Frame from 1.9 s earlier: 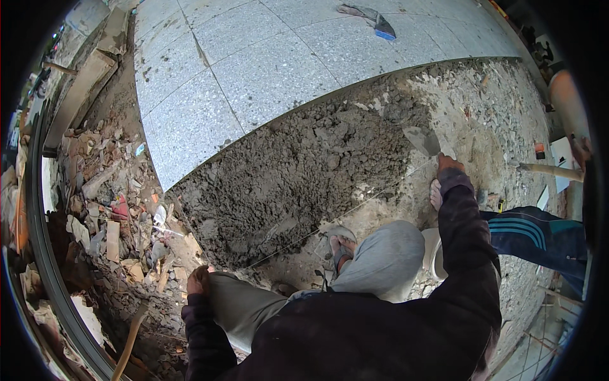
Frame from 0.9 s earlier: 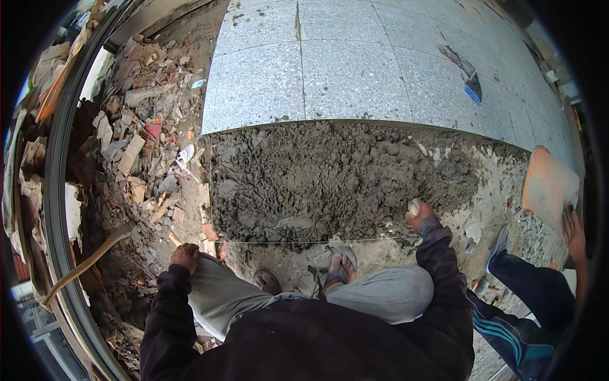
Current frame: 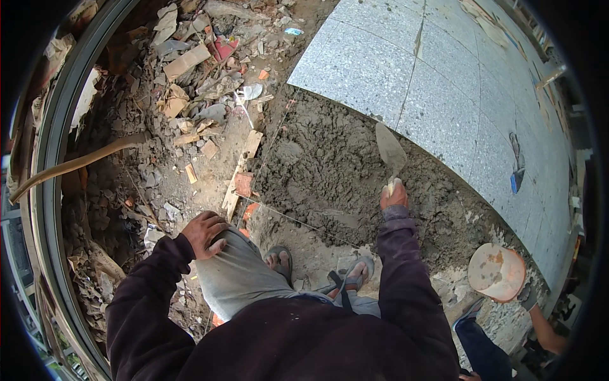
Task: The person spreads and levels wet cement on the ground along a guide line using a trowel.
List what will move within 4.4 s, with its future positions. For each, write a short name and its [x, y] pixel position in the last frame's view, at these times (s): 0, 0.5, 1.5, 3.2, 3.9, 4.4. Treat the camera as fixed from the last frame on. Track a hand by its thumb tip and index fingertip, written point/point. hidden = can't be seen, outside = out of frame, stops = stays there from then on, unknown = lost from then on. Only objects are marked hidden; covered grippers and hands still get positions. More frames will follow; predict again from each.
metal trowel with wooden handle: [391, 154] [373, 147] [436, 226] [333, 228] [369, 146] [365, 170]
left hand: [222, 242]/[226, 226] [221, 237]/[226, 223] [236, 219]/[243, 209] [233, 214]/[234, 203] [232, 222]/[234, 210] [231, 216]/[232, 207]
right hand: [386, 188]/[397, 177] [382, 164]/[388, 167] [436, 252]/[445, 246] [339, 256]/[347, 241] [384, 166]/[389, 167] [365, 198]/[370, 194]

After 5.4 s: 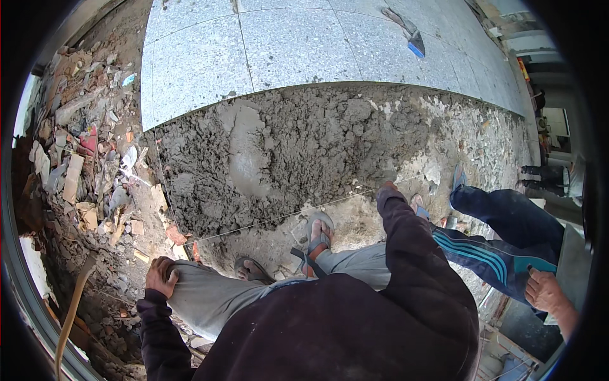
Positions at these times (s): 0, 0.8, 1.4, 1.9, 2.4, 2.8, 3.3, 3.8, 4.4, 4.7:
metal trowel with wooden handle: hidden [298, 186] [286, 183] [221, 211] [304, 194] [406, 128] [381, 158] [353, 162] [246, 114] [221, 129]
left hand: [176, 274]/[172, 265] [178, 282]/[172, 273] [177, 283]/[170, 274] [176, 285]/[170, 276] [177, 266]/[172, 256] [177, 275]/[173, 265] [174, 290]/[168, 281] [186, 261]/[180, 251] [181, 279]/[172, 268] [184, 278]/[174, 266]
right hand: [380, 188]/[387, 185] [291, 190]/[293, 187] [279, 188]/[279, 189] [241, 217]/[246, 208] [337, 195]/[336, 183] [416, 150]/[417, 145] [378, 169]/[386, 161] [348, 175]/[351, 162] [259, 129]/[251, 110] [229, 138]/[226, 121]

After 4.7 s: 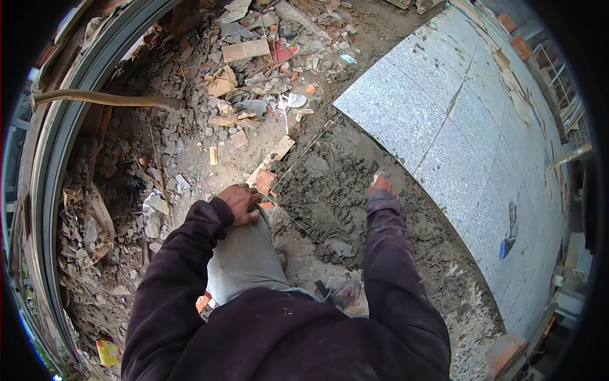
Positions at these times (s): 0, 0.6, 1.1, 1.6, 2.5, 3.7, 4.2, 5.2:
metal trowel with wooden handle: [378, 174] [361, 147] [379, 164] [390, 193] [351, 167] [395, 203] [404, 199] [461, 269]
left hand: [253, 216]/[255, 200] [251, 212]/[254, 200] [257, 209]/[262, 197] [239, 216]/[244, 202] [263, 211]/[270, 198] [285, 244]/[294, 237] [324, 230]/[332, 231] [266, 205]/[270, 195]
right hand: [376, 185]/[385, 174] [365, 162]/[369, 160] [383, 178]/[388, 175] [393, 194]/[394, 195] [351, 175]/[347, 177] [407, 229]/[403, 215] [397, 208]/[397, 209] [450, 290]/[457, 284]

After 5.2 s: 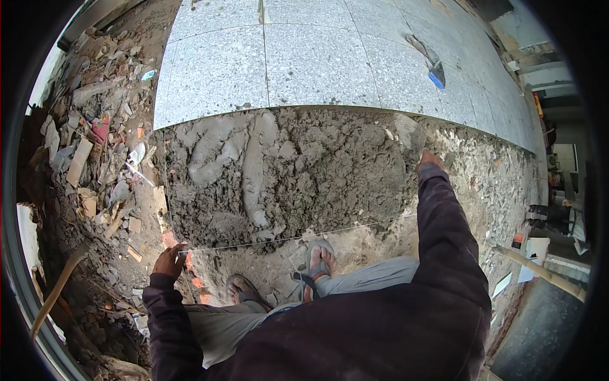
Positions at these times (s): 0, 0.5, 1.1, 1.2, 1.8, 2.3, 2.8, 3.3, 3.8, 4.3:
metal trowel with wooden handle: [411, 136] [376, 175] [341, 184] [311, 193] [214, 209] [196, 179] [209, 225] [231, 225] [208, 182] [191, 143]
left hand: [185, 259]/[182, 247] [202, 265]/[201, 257] [159, 249]/[154, 240] [155, 251]/[151, 242] [163, 197]/[169, 199] [170, 183]/[182, 183] [176, 200]/[183, 198] [175, 198]/[182, 199] [180, 193]/[182, 189] [175, 194]/[183, 197]
right hand: [418, 164]/[421, 152] [370, 186]/[376, 172] [344, 192]/[344, 179] [314, 203]/[314, 195] [239, 219]/[244, 218] [219, 182]/[222, 173] [231, 235]/[234, 225] [265, 229]/[262, 221] [238, 172]/[238, 169] [208, 161]/[213, 154]

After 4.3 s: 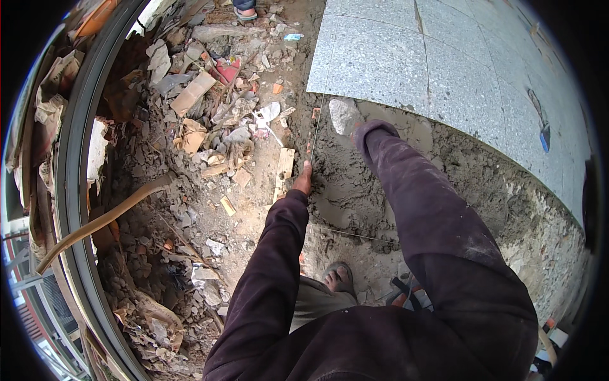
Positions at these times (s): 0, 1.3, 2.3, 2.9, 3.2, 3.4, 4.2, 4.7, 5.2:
metal trowel with wooden handle: [345, 118] [466, 161] [433, 204] [274, 162] [321, 130] [315, 132] [314, 124] [329, 171] [504, 240]
left hand: [306, 161]/[306, 166] [277, 195]/[270, 190] [285, 183]/[280, 179] [246, 195]/[232, 189] [278, 197]/[265, 182] [280, 199]/[272, 182] [306, 200]/[306, 184] [302, 202]/[304, 182] [305, 200]/[311, 179]
right hand: [360, 142]/[363, 137] [472, 192]/[476, 182] [429, 211]/[434, 207] [279, 179]/[283, 177] [323, 119]/[323, 125] [318, 126]/[315, 133] [318, 121]/[314, 131] [339, 166]/[336, 173] [489, 249]/[493, 249]

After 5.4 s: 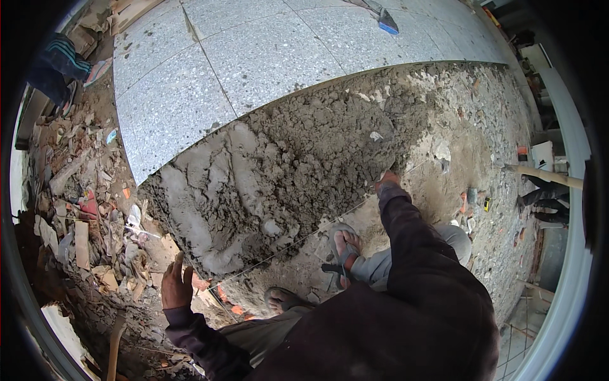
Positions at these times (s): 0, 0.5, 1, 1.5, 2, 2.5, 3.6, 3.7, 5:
metal trowel with wooden handle: [385, 164] [357, 187] [223, 220] [184, 233] [291, 155] [393, 103] [209, 273] [204, 282] [163, 185]
left hand: [189, 269]/[181, 252] [194, 261]/[187, 246] [306, 303]/[301, 294] [290, 294]/[289, 292] [280, 298]/[277, 292] [253, 275]/[248, 270] [339, 285]/[331, 282] [338, 285]/[330, 282] [308, 275]/[301, 262]
right hand: [376, 184]/[385, 177] [349, 197]/[359, 188] [226, 233]/[228, 223] [189, 229]/[191, 233] [307, 178]/[307, 162] [393, 130]/[395, 119] [221, 280]/[218, 272] [211, 292]/[210, 286] [178, 181]/[174, 169]

